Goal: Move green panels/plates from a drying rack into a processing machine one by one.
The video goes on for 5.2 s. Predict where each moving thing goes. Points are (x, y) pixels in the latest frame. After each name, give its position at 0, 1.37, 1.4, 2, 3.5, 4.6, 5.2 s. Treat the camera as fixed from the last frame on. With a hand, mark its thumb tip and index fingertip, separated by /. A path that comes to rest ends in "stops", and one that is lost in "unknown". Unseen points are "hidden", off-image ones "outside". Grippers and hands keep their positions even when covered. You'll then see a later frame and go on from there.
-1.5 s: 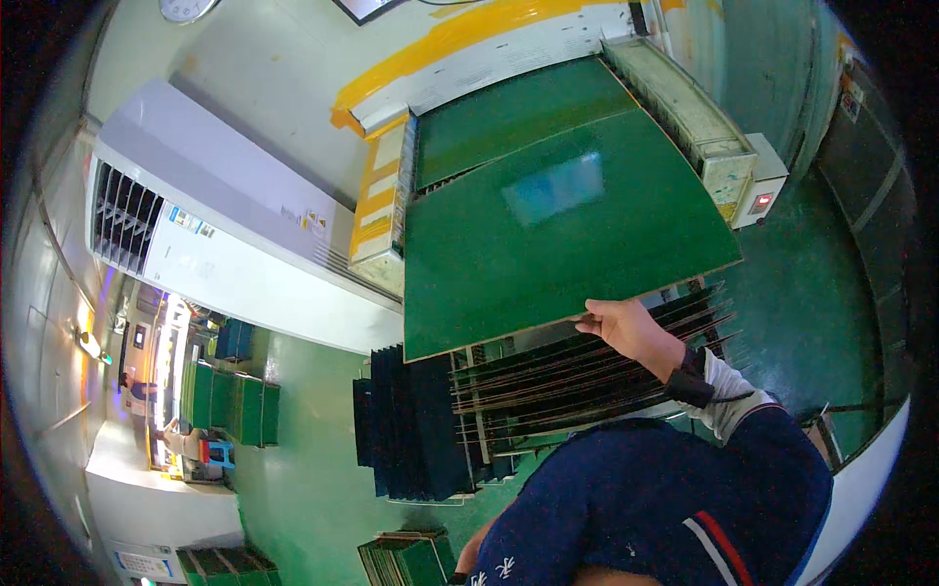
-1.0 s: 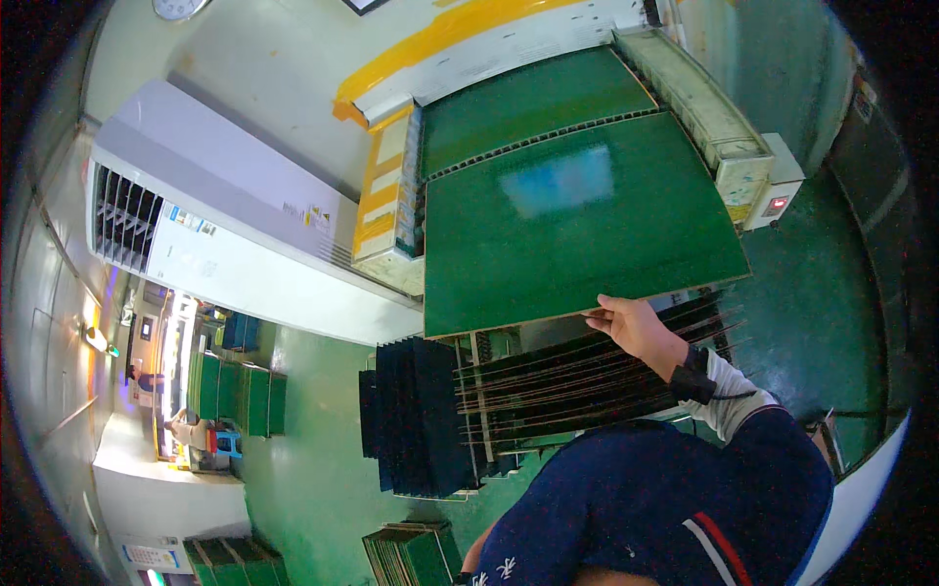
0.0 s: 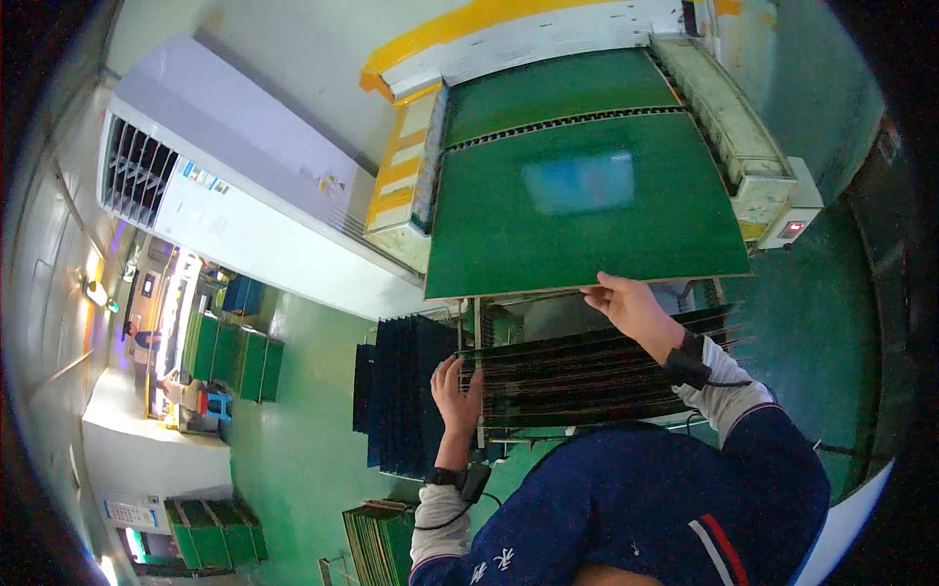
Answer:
green circuit board panel: (584, 201) (571, 174) (569, 175) (557, 172) (442, 285) stops
left hand: (477, 375)/(460, 360) (497, 359)/(474, 344) (497, 360)/(474, 344) (498, 359)/(474, 343) (508, 348)/(481, 333) (510, 351)/(488, 350) (507, 349)/(487, 350)
right hand: (602, 272)/(597, 277) (597, 244)/(596, 250) (597, 245)/(596, 250) (596, 244)/(597, 247) (603, 292)/(610, 293) (623, 299)/(628, 289) (619, 300)/(623, 288)

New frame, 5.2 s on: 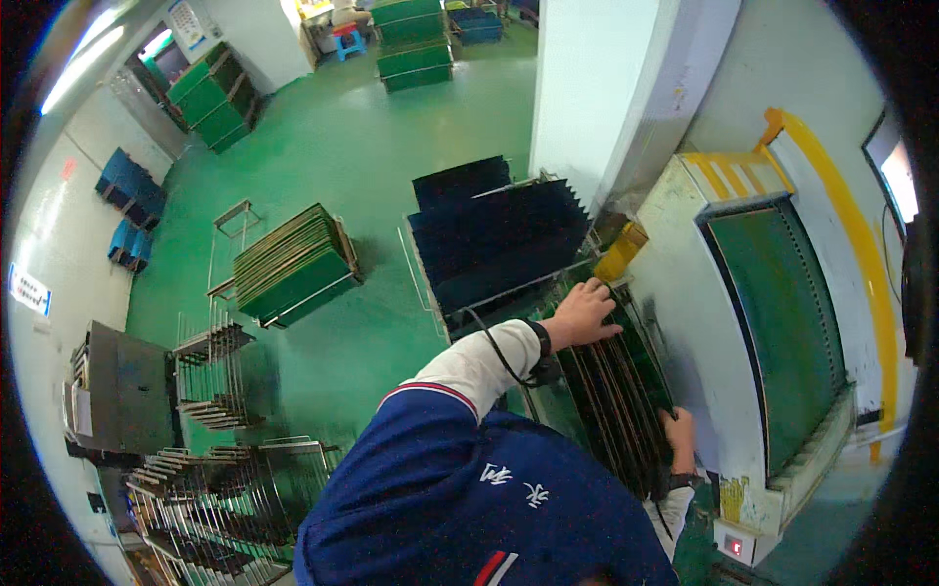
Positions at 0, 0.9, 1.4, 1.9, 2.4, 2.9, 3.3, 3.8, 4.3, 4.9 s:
green circuit board panel: (646, 366) (646, 366) (646, 366) (646, 366) (646, 366) (644, 360) (641, 365) (640, 378) (700, 374) (798, 369)
left hand: (618, 331)/(606, 310) (618, 333)/(607, 312) (620, 333)/(608, 312) (618, 334)/(608, 313) (631, 317)/(621, 300) outside/(595, 561) outside outside outside/(607, 585) outside
right hand: (661, 413)/(669, 412) (658, 417)/(667, 418) (659, 422)/(669, 418) (660, 420)/(671, 416) (662, 419)/(670, 415) (660, 418)/(669, 413) (660, 420)/(668, 417) (652, 423)/(661, 424) (728, 436)/(739, 432) (759, 458)/(766, 449)

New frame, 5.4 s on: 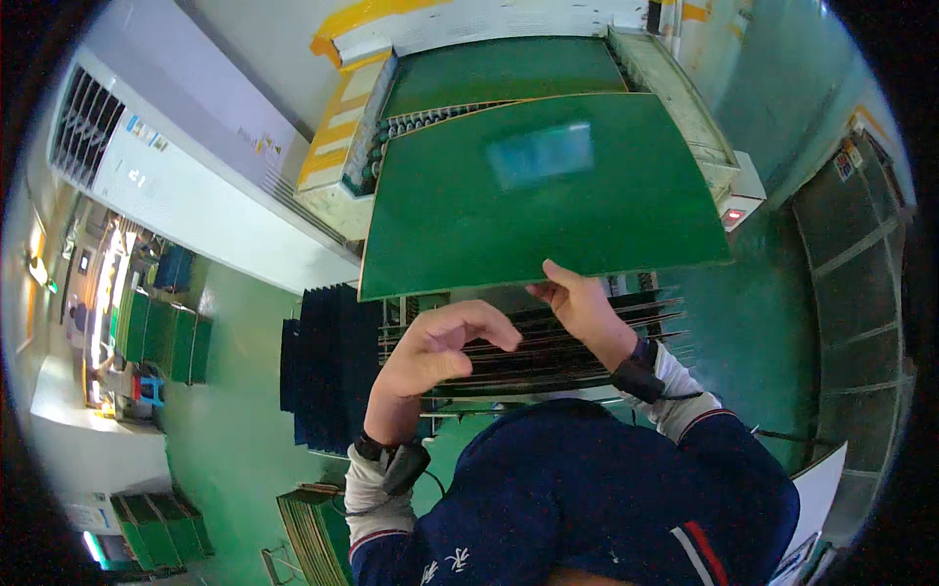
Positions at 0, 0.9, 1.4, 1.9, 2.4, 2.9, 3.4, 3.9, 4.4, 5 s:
green circuit board panel: (536, 188) (521, 171) (513, 164) (519, 158) (521, 156) (522, 139) (502, 154) (497, 158) (501, 133) (482, 121)
left hand: (467, 367)/(506, 333) (419, 333)/(405, 325) (423, 330)/(405, 322) (422, 332)/(403, 324) (422, 331)/(401, 324) (423, 333)/(402, 326) (424, 338)/(402, 327) (426, 341)/(403, 329) (426, 338)/(404, 326) (429, 331)/(406, 321)
right hand: (550, 263)/(544, 256) (515, 244)/(504, 248) (522, 232)/(510, 239) (519, 224)/(513, 234) (517, 219)/(506, 231) (484, 195)/(470, 226) (528, 83)/(540, 65) (542, 82)/(555, 67) (498, 126)/(499, 98) (483, 132)/(481, 104)

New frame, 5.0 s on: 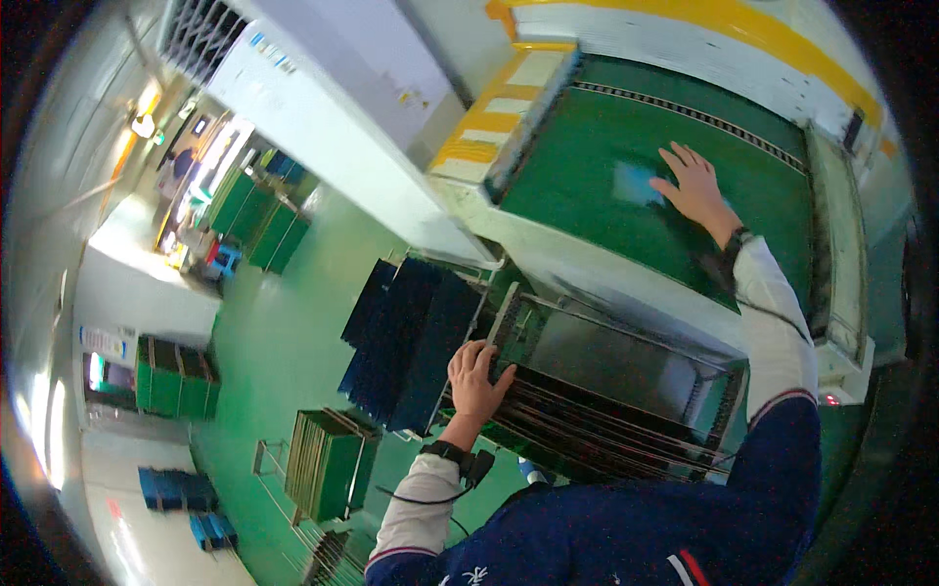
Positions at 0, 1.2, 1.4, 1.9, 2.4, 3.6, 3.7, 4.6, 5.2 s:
green circuit board panel: (660, 190) (339, 434) stops
left hand: (510, 369)/(493, 349) (525, 363)/(508, 347) (526, 363)/(510, 351) (529, 378)/(516, 365) (530, 387)/(518, 362) stops
right hand: (652, 187)/(661, 152) (627, 371)/(644, 369) (625, 379)/(644, 373) (626, 380)/(649, 378) (628, 378)/(653, 379) (631, 375)/(657, 378) (631, 374)/(657, 377) (634, 370)/(662, 375) (629, 375)/(655, 379)

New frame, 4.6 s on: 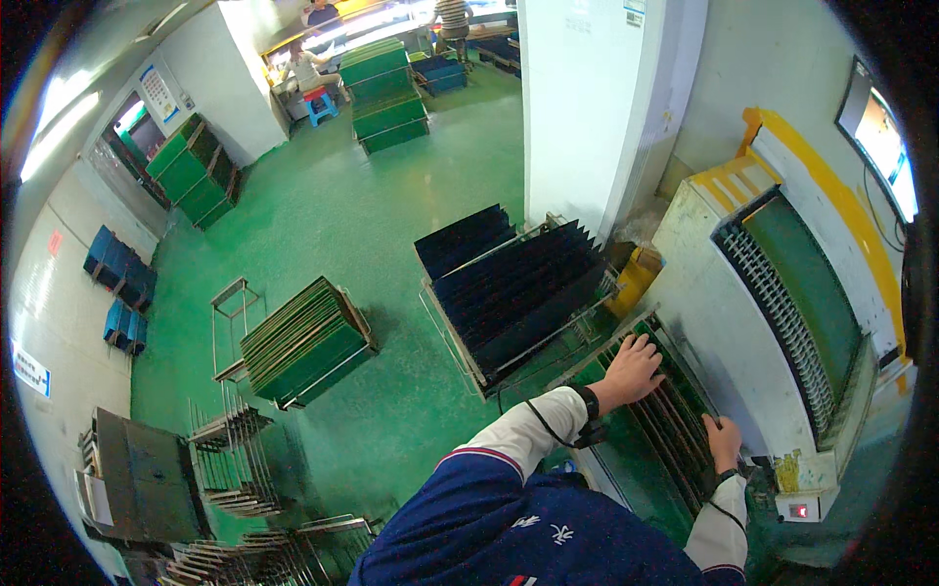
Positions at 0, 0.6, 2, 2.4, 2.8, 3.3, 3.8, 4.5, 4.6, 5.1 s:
green circuit board panel: (687, 390) (687, 390) (687, 390) (687, 390) (687, 390) (680, 394) (685, 390) (819, 345) (824, 309) (807, 347)
right hand: (707, 417)/(719, 432) (706, 417)/(717, 431) (709, 412)/(718, 424) (708, 410)/(717, 422) (706, 413)/(715, 423) (702, 423)/(709, 429) (708, 422)/(716, 420) (865, 430)/(869, 417) (851, 433)/(857, 419) (796, 392)/(793, 389)

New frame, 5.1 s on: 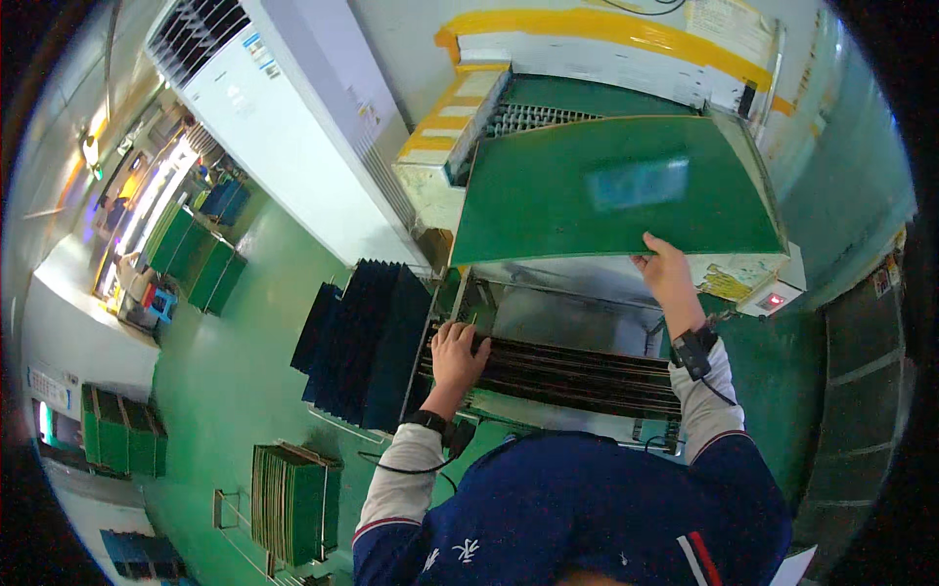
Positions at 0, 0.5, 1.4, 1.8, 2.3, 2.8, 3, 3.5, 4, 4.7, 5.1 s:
green circuit board panel: (616, 190) (607, 172) (610, 161) (597, 158) stops
right hand: (649, 233)/(645, 231) (613, 220)/(610, 221) (609, 218)/(590, 232) (605, 219)/(588, 233) (569, 338)/(577, 336) (573, 343)/(585, 345) (575, 345)/(586, 345) (576, 346)/(588, 345) (578, 342)/(588, 339) (581, 331)/(601, 331) (584, 324)/(603, 322)

